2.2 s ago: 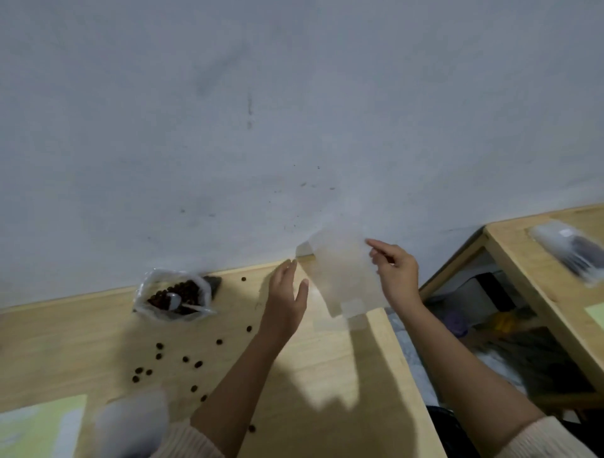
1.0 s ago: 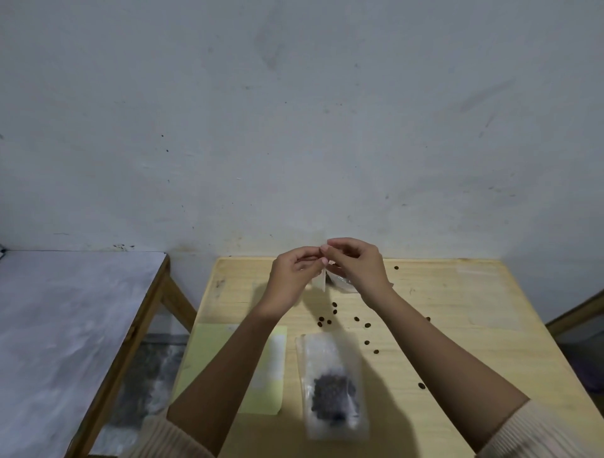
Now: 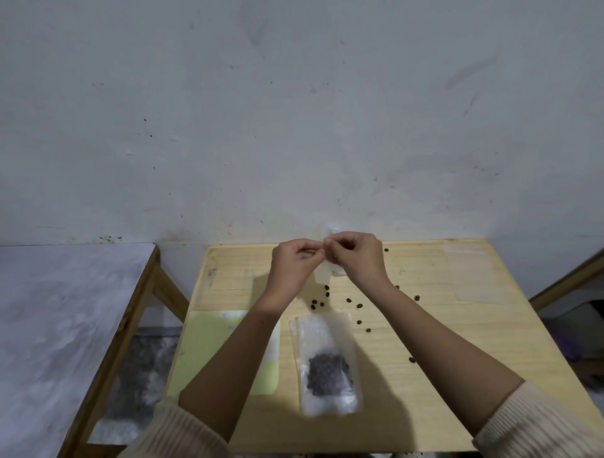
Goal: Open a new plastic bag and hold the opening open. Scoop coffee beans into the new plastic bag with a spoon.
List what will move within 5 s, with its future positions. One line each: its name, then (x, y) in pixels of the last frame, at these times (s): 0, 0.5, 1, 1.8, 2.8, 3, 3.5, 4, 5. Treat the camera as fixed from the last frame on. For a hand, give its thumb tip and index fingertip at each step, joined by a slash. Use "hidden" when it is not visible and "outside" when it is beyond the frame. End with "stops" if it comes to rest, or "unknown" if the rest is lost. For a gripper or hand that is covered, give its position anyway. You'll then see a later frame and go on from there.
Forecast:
translucent zip pouch: (326, 267) (329, 268) (332, 271) (325, 276) (324, 272) (323, 272) (311, 275) (327, 275) (336, 260)
metal spoon: hidden hidden hidden hidden hidden hidden (349, 255) (349, 255) (368, 258)
left hand: (321, 253)/(326, 251) (319, 261)/(321, 270) (322, 268)/(325, 270) (317, 266)/(317, 273) (339, 290)/(317, 234) (340, 291)/(322, 237) (331, 282)/(321, 248) (347, 281)/(331, 249) (358, 267)/(341, 235)
right hand: (331, 244)/(324, 249) (340, 258)/(341, 273) (340, 262)/(337, 270) (342, 263)/(336, 267) (315, 271)/(319, 261) (314, 275)/(325, 264) (359, 245)/(357, 244) (359, 250)/(357, 248) (389, 255)/(383, 251)

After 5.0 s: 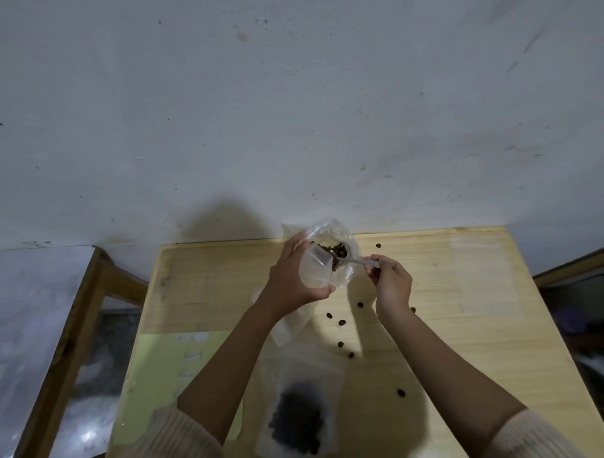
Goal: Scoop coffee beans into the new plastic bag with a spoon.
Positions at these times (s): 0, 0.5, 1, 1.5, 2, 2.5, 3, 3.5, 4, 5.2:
translucent zip pouch: (310, 279) (313, 276) (312, 283) (312, 286) (316, 284) (310, 292) (312, 294) (317, 282) (301, 287) (299, 299)
metal spoon: (355, 261) (374, 258) (361, 269) (357, 277) (362, 285) (351, 282) (345, 286) (370, 277) (354, 280) (306, 347)
left hand: (337, 290)/(317, 241) (333, 290)/(308, 239) (333, 299)/(310, 248) (334, 302)/(315, 251) (336, 305)/(312, 249) (332, 311)/(314, 260) (334, 316)/(313, 260) (340, 297)/(308, 245) (328, 311)/(299, 252) (331, 311)/(288, 244)
right hand: (379, 263)/(371, 259) (414, 250)/(407, 249) (388, 263)/(377, 259) (384, 276)/(378, 272) (411, 264)/(399, 267) (387, 276)/(375, 274) (375, 280)/(366, 275) (420, 266)/(408, 264) (395, 271)/(384, 269) (320, 290)/(311, 283)

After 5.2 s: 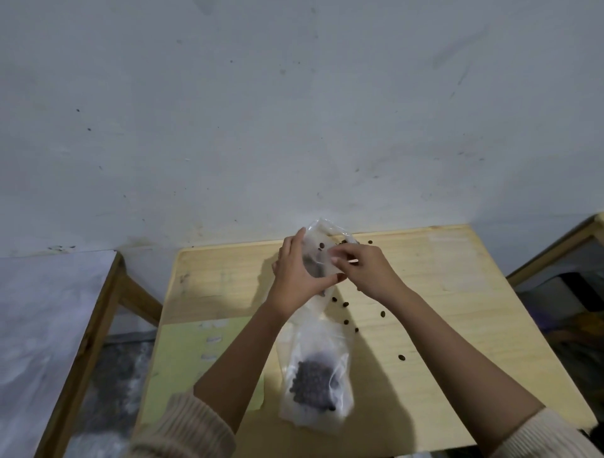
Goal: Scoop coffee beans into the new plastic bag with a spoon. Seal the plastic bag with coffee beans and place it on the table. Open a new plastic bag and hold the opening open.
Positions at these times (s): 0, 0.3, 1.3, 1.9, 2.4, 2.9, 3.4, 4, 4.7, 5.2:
translucent zip pouch: (316, 267) (318, 272) (303, 280) (301, 284) (310, 325) (319, 370) (319, 358) (319, 352) stops
left hand: (343, 274)/(304, 226) (295, 241)/(297, 234) (290, 248)/(293, 247) (292, 251)/(296, 249) (290, 271)/(294, 270) (292, 323)/(291, 316) (288, 329)/(276, 314) (448, 240)/(439, 234) (453, 271)/(436, 251) (460, 248)/(442, 228)
right hand: (334, 257)/(326, 253) (342, 240)/(340, 228) (311, 253)/(311, 257) (306, 252)/(314, 259) (322, 281)/(326, 284) (335, 333)/(346, 322) (326, 322)/(326, 308) (467, 256)/(464, 248) (475, 262)/(473, 253) (489, 240)/(487, 223)

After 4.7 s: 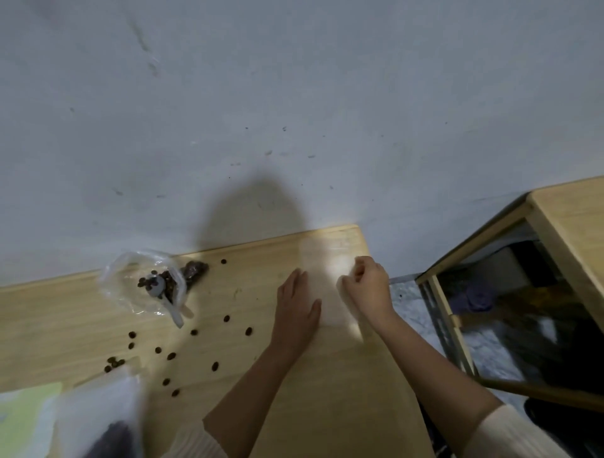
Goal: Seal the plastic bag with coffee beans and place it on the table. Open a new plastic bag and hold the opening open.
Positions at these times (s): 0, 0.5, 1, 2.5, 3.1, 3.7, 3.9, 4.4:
translucent zip pouch: (330, 281) (329, 278) (165, 302) outside (41, 331) (48, 293) (44, 286) (36, 295)
left hand: (317, 297)/(302, 269) (313, 276)/(296, 246) (110, 270)/(113, 258) outside (15, 339)/(9, 344) (23, 317)/(37, 316) (19, 315)/(34, 312) (9, 315)/(21, 315)
right hand: (349, 281)/(353, 266) (349, 262)/(337, 245) (199, 275)/(195, 253) outside (25, 329)/(18, 344) (46, 320)/(30, 328) (47, 318)/(30, 326) (28, 320)/(37, 343)

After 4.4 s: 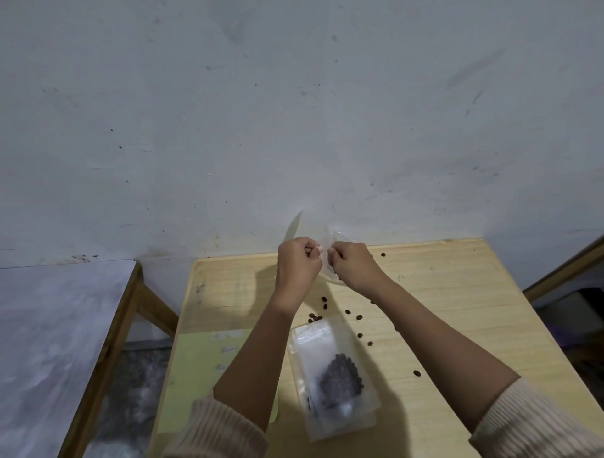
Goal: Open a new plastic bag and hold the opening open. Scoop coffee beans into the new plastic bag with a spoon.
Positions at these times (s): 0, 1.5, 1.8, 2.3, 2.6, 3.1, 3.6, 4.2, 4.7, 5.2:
translucent zip pouch: (315, 242) (331, 262) (329, 266) (314, 277) (322, 275) (327, 268) (338, 261) (339, 274) (341, 270) (347, 272)
metal spoon: (357, 276) (357, 276) (357, 276) (357, 276) (357, 276) (351, 251) (376, 237) (365, 263) (383, 256) (388, 251)
left hand: (314, 248)/(318, 249) (353, 290)/(339, 234) (350, 290)/(335, 236) (335, 294)/(317, 245) (345, 290)/(324, 249) (347, 272)/(329, 246) (358, 273)/(337, 237) (359, 288)/(348, 245) (367, 282)/(343, 249) (372, 291)/(342, 251)
right hand: (334, 250)/(336, 267) (327, 277)/(336, 269) (321, 276)/(328, 260) (363, 258)/(359, 255) (370, 280)/(380, 273) (363, 251)/(358, 251) (388, 243)/(383, 236) (387, 266)/(379, 263) (414, 256)/(407, 253) (416, 237)/(406, 241)

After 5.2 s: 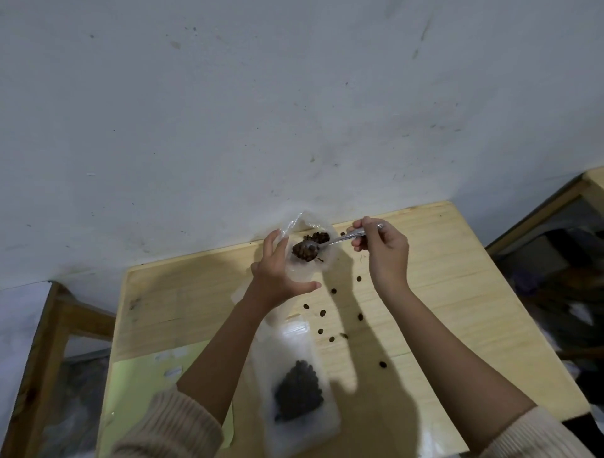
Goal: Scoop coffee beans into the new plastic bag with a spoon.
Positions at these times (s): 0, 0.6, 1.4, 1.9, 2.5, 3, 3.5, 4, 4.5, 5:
metal spoon: (338, 240) (339, 252) (352, 243) (333, 255) (347, 243) (340, 236) (337, 248) (344, 248) (345, 247) (343, 232)
left hand: (324, 289)/(290, 242) (319, 289)/(290, 239) (326, 285)/(305, 235) (320, 286)/(300, 239) (322, 283)/(293, 241) (321, 284)/(296, 239) (324, 282)/(307, 235) (322, 287)/(302, 230) stops
right hand: (368, 221)/(356, 227) (360, 239)/(348, 245) (377, 247)/(364, 246) (354, 262)/(346, 256) (383, 236)/(372, 239) (357, 245)/(345, 240) (367, 251)/(355, 250) (377, 248)/(367, 247) (381, 233)/(370, 239) (360, 245)/(348, 238)

